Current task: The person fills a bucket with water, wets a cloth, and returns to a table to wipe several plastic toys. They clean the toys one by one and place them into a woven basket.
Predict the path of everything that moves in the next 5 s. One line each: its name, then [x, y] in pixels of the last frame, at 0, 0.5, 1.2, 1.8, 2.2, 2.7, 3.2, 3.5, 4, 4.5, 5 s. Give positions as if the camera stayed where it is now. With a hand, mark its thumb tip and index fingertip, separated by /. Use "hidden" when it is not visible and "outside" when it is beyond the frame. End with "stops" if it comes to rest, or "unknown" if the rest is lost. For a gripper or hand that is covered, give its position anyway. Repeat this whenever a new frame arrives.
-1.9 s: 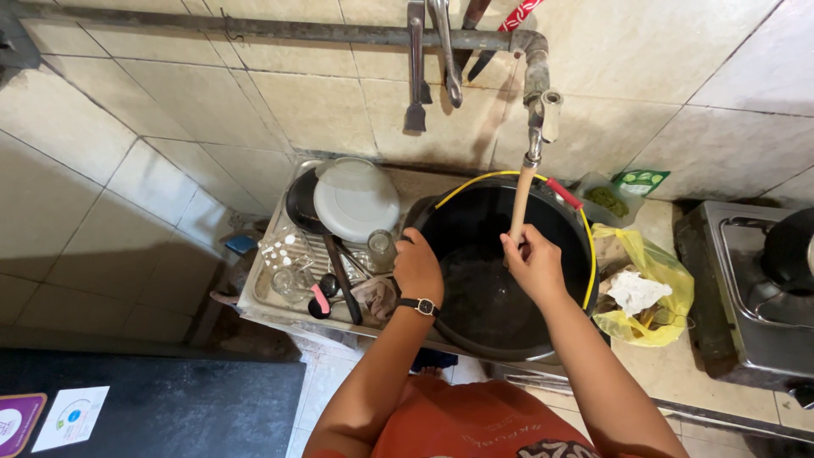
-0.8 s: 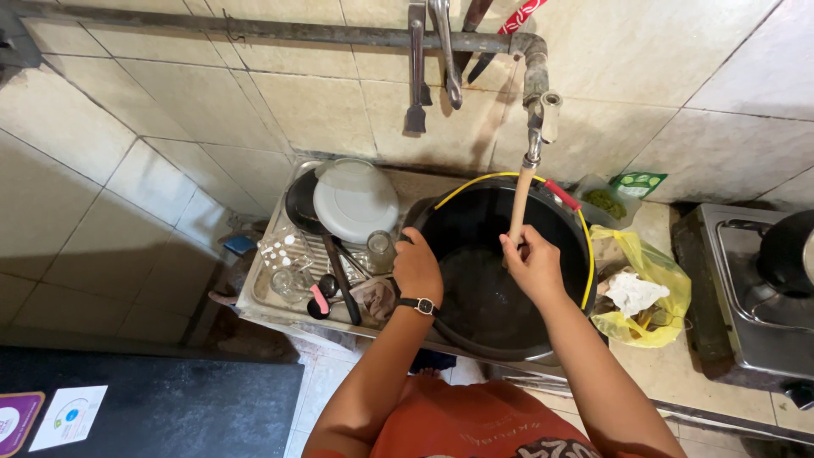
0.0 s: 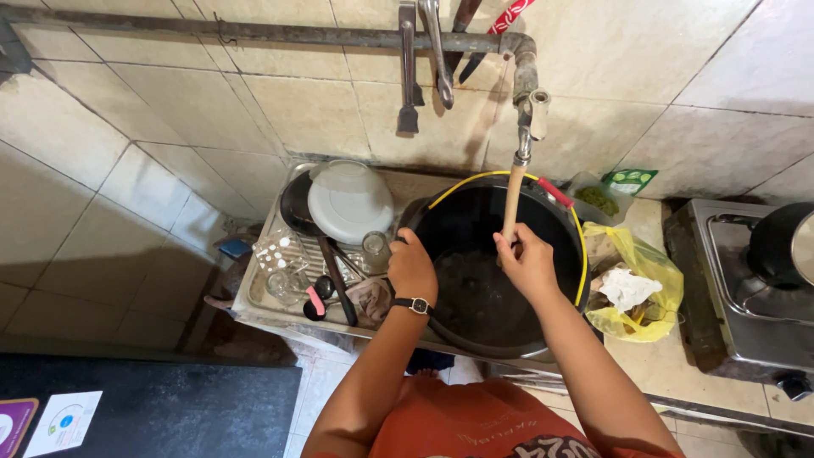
beige rubber tap hose: [513, 207] [506, 196] [520, 218] [498, 208] [499, 199] [505, 198] [519, 199] [521, 204] [499, 221] [499, 203] [519, 213]
right hand: [499, 237]/[504, 239] [478, 212]/[481, 209] [514, 251]/[521, 246] [465, 231]/[464, 230] [468, 216]/[469, 214] [487, 209]/[492, 204] [525, 225]/[530, 213] [529, 241]/[536, 235] [477, 249]/[475, 259] [474, 220]/[480, 218] [516, 256]/[526, 246]

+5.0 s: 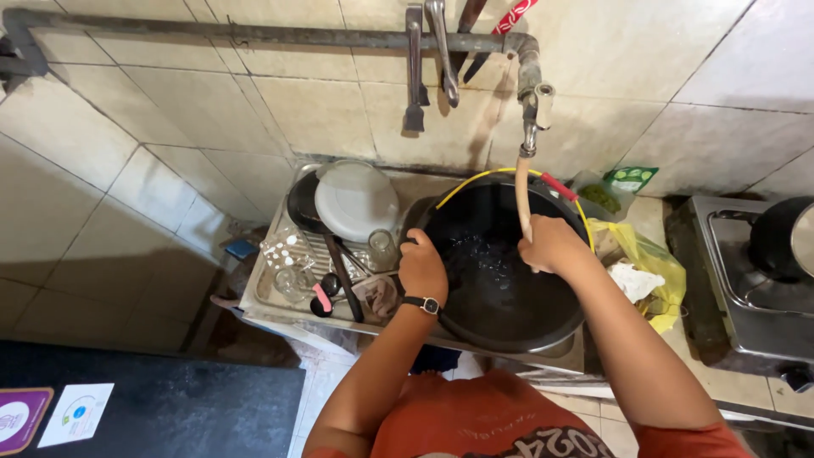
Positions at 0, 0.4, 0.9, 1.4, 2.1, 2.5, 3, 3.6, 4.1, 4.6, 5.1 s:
beige rubber tap hose: [523, 206] [503, 213] [508, 200] [522, 202] [500, 206] [508, 193] [525, 201] [505, 216] [509, 206] stops
right hand: [520, 247]/[530, 239] [479, 239]/[477, 250] [489, 227]/[491, 224] [521, 238]/[527, 231] [465, 228]/[465, 231] [480, 211]/[481, 208] [530, 237]/[536, 239] [485, 245]/[480, 253] [516, 222]/[516, 211] [516, 175]/[539, 134] [515, 158]/[536, 120]

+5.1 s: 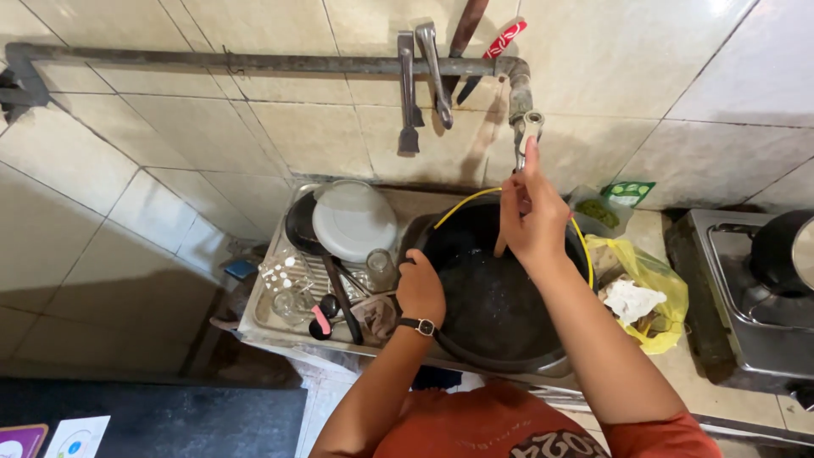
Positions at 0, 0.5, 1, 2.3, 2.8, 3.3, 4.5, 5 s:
black bucket with yellow handle: [497, 282] [496, 288] [501, 286] outside outside outside outside hidden
cream tap lever: [529, 132] [518, 120] [536, 116] stops
left hand: [418, 274]/[406, 254] [417, 276]/[405, 255] [415, 280]/[405, 255] [605, 448]/[594, 416] outside outside/[565, 456] [625, 401]/[639, 396] [406, 323]/[403, 303]
right hand: [510, 181]/[530, 144] [477, 167]/[479, 101] [571, 284]/[595, 272] outside outside outside [617, 411]/[635, 392] [425, 334]/[415, 321]

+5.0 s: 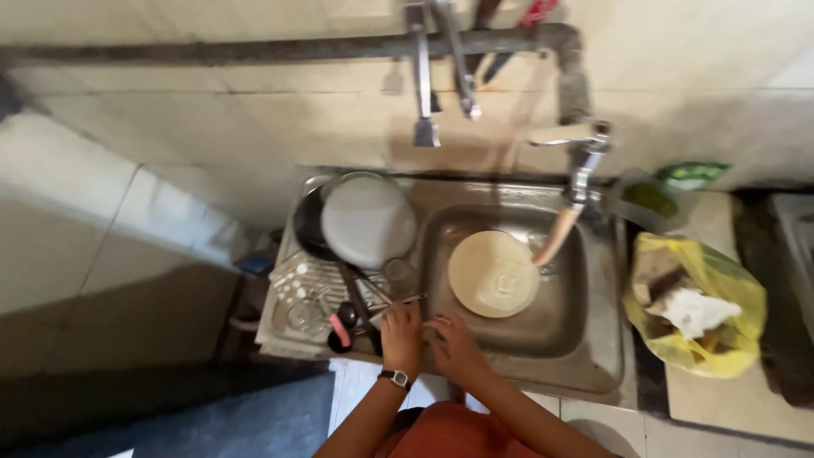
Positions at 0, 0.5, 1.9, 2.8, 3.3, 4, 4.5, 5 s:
beige rubber tap hose: [557, 237] hidden [540, 231] [547, 225] [553, 231] stops
small pinkish-grey cloth: [385, 318] [434, 313] [489, 291] [480, 285] [507, 276] [522, 281] [512, 284] [502, 298]
left hand: [415, 321]/[411, 299] [439, 322]/[426, 311] [495, 287]/[477, 282] [485, 291]/[471, 283] [505, 265]/[490, 258] [510, 254]/[519, 249] [497, 255]/[506, 246] [502, 283]/[503, 272]
right hand: [434, 339]/[423, 324] [527, 230]/[530, 208] [501, 233]/[500, 243] [505, 246]/[502, 249] [507, 274]/[510, 250] [529, 261]/[534, 264] [521, 262]/[523, 265] [606, 193]/[610, 148]

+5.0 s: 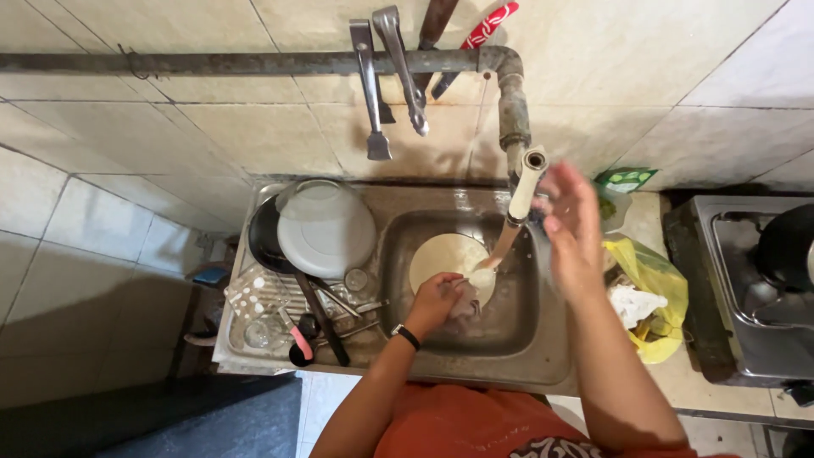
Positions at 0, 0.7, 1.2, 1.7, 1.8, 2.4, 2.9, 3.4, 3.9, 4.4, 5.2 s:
small pinkish-grey cloth: [463, 302] [475, 282] [473, 283] [481, 279] [481, 280] [453, 267] [463, 273] [477, 286] [458, 292] [448, 290] [428, 287]
left hand: [463, 288]/[463, 276] [466, 263]/[467, 253] [465, 277]/[464, 256] [460, 259]/[467, 259] [476, 264]/[480, 268] [434, 253]/[432, 248] [432, 289]/[429, 298] [480, 245]/[471, 255] [469, 297]/[466, 296] [456, 308]/[456, 306] [436, 315]/[423, 299]
right hand: [549, 213]/[552, 170] [487, 258]/[478, 257] [496, 277]/[492, 268] [505, 284]/[499, 273] [469, 285]/[480, 274] [455, 286]/[465, 276] [479, 278]/[484, 263] [469, 307]/[475, 282] [436, 265]/[432, 258] [426, 261]/[432, 274] [423, 256]/[431, 244]

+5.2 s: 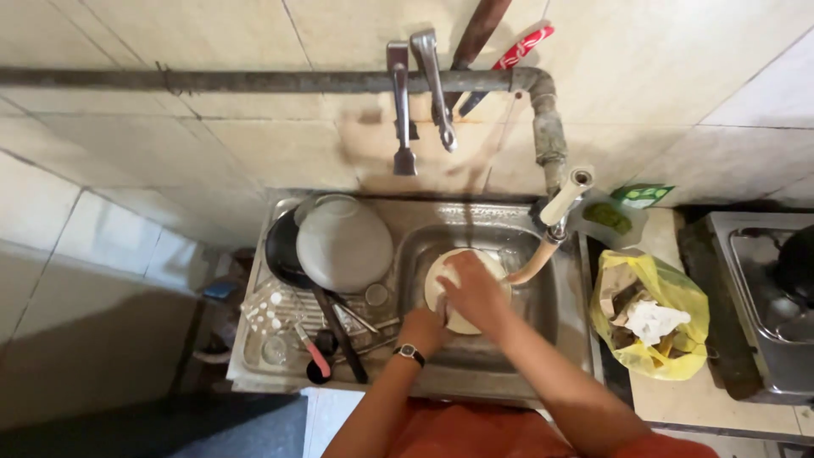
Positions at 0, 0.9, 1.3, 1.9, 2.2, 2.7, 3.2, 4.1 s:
small pinkish-grey cloth: [441, 307] [476, 355] [457, 305] outside outside outside outside outside
left hand: [451, 335]/[437, 319] [493, 324]/[492, 325] [441, 276]/[442, 299] [593, 434]/[593, 426] outside outside outside outside
right hand: [440, 276]/[446, 263] [447, 287]/[444, 281] [475, 331]/[490, 291] outside/[603, 431] outside outside outside outside

